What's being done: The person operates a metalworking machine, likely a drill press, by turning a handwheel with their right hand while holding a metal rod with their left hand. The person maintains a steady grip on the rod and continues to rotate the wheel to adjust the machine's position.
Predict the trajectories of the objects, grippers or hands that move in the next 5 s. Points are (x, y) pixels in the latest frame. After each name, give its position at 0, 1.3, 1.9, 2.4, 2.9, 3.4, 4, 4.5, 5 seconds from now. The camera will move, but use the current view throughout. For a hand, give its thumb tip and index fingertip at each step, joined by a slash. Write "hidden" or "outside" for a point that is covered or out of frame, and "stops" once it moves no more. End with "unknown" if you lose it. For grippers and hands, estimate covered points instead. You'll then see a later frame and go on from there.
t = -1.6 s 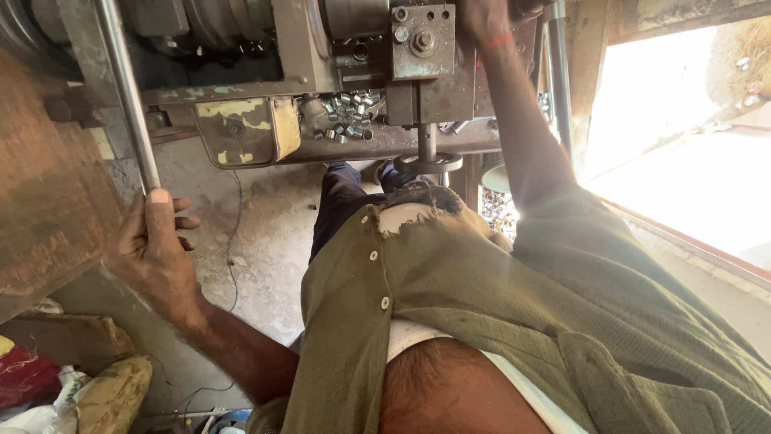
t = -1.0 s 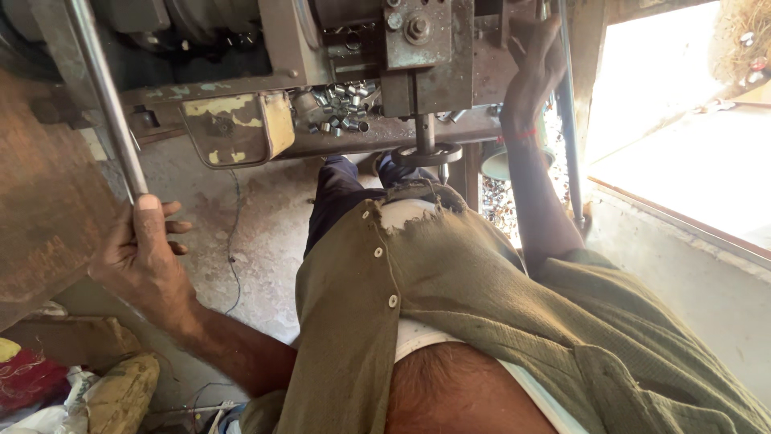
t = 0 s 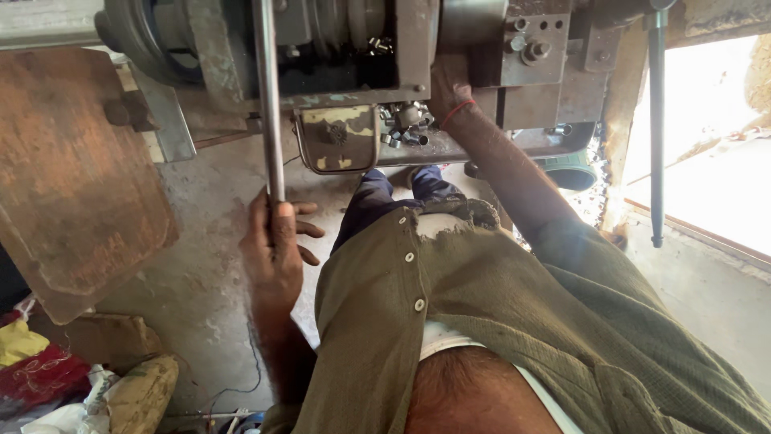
long steel lever rod: (269, 94) (297, 125) (254, 135) (223, 137) (178, 134) (150, 125) (132, 87) (128, 73) (128, 71)
dark metal handwheel: (499, 176) (499, 176) (485, 184) (481, 178) (477, 190) (481, 187) (489, 170) (485, 173) (491, 159)
left hand: (285, 209)/(282, 182) (317, 223)/(311, 175) (283, 224)/(268, 196) (160, 275)/(188, 245) (88, 301)/(121, 283) (56, 325)/(98, 316) (27, 294)/(64, 289) (3, 271)/(42, 267) (3, 267)/(38, 264)
right hand: (428, 83)/(422, 55) (447, 201)/(453, 190) (474, 204)/(484, 189) (451, 186)/(458, 178) (444, 196)/(448, 192) (438, 192)/(441, 196) (482, 192)/(477, 186) (482, 196)/(477, 190) (509, 181)/(476, 207)

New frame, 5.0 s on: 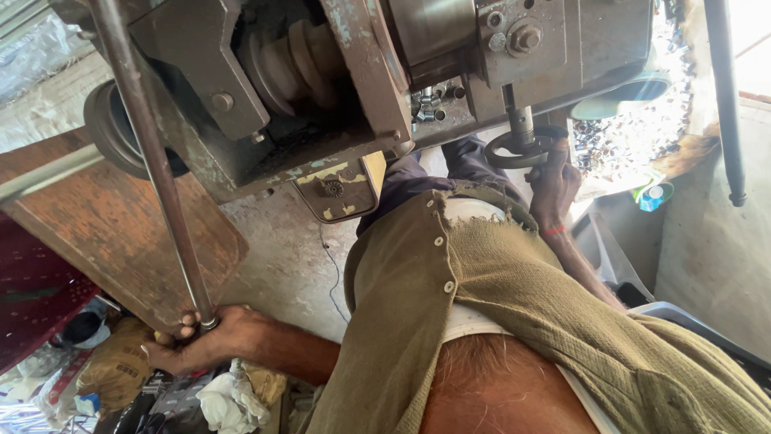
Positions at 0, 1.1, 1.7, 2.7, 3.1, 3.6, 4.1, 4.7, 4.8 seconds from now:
long steel lever rod: (157, 163) (154, 167) (163, 172) (169, 167) (171, 167) (171, 170) stops
left hand: (143, 352)/(163, 340) (141, 356)/(167, 346) (142, 355)/(167, 343) (143, 351)/(167, 339) (145, 351)/(169, 339) (146, 350)/(172, 340) (147, 349)/(173, 338) (160, 353)/(180, 340) (153, 354)/(174, 341)
right hand: (566, 144)/(531, 173) (591, 134)/(563, 171) (495, 168)/(494, 160) (538, 171)/(531, 166) (550, 158)/(536, 161) (598, 137)/(565, 175) (498, 163)/(498, 164) (518, 159)/(523, 151) (512, 159)/(514, 148)

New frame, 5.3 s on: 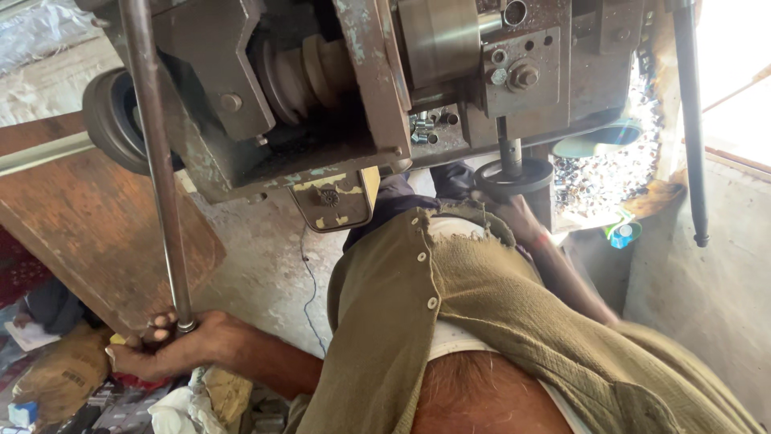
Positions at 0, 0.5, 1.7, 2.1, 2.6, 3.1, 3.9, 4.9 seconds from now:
left hand: (107, 354)/(137, 340) (111, 353)/(138, 339) (127, 353)/(151, 341) (110, 352)/(138, 342) (111, 353)/(139, 341) (112, 351)/(140, 341) (127, 346)/(151, 337) (111, 354)/(136, 341)
right hand: (489, 190)/(487, 182) (577, 164)/(544, 198) (502, 178)/(497, 175) (523, 185)/(517, 175) (569, 165)/(531, 176) (572, 167)/(538, 187) (494, 180)/(487, 179) (570, 167)/(532, 174)

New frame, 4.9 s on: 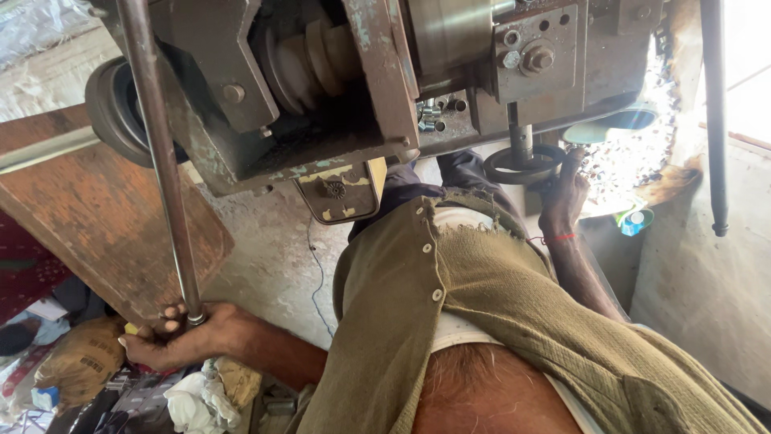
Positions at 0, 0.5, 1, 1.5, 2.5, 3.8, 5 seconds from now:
long steel lever rod: (164, 159) (162, 161) (163, 162) (158, 155) (152, 148) stops
right hand: (583, 152)/(543, 160) (584, 149)/(557, 178) (531, 170)/(524, 167) (497, 164)/(495, 159) (584, 147)/(550, 182) (488, 171)/(488, 169) (585, 145)/(550, 179)

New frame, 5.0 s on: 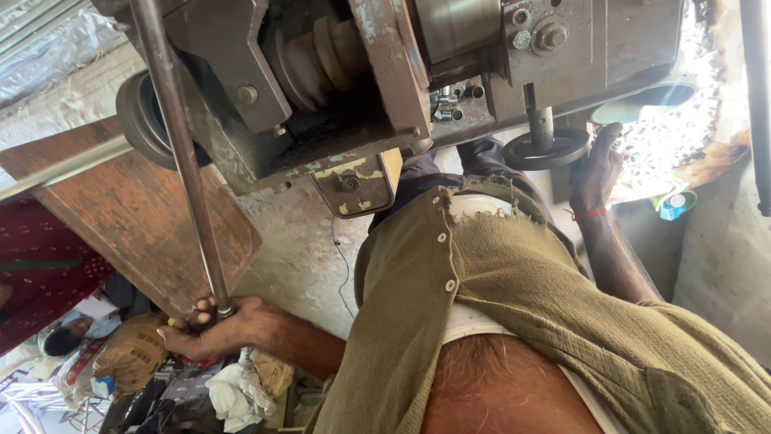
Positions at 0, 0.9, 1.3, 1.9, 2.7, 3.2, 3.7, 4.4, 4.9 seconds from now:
right hand: (620, 128)/(582, 166) (532, 157)/(536, 152) (555, 157)/(548, 151) (621, 129)/(576, 157) (536, 153)/(533, 151) (537, 151)/(528, 150) (534, 155)/(527, 150) (623, 126)/(584, 157) (531, 151)/(530, 149)

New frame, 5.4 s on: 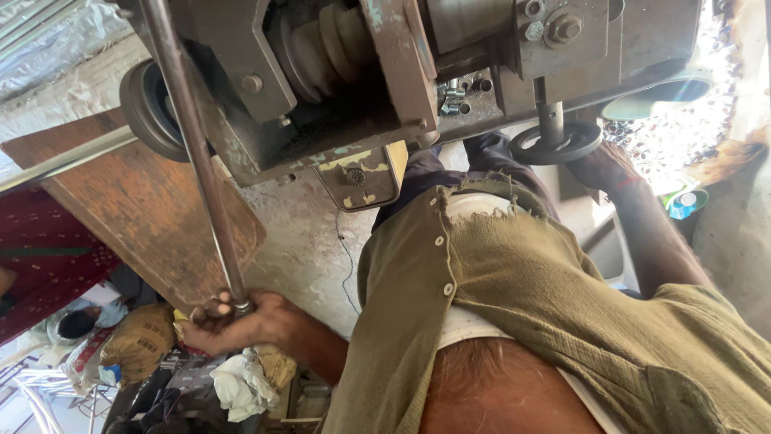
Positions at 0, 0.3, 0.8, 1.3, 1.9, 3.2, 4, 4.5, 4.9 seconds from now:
right hand: (547, 149)/(549, 140) (551, 166)/(543, 172) (592, 139)/(570, 146) (636, 121)/(599, 165) (567, 162)/(561, 161) (620, 129)/(580, 139) (636, 117)/(598, 154) (571, 157)/(568, 157) (548, 151)/(545, 144)

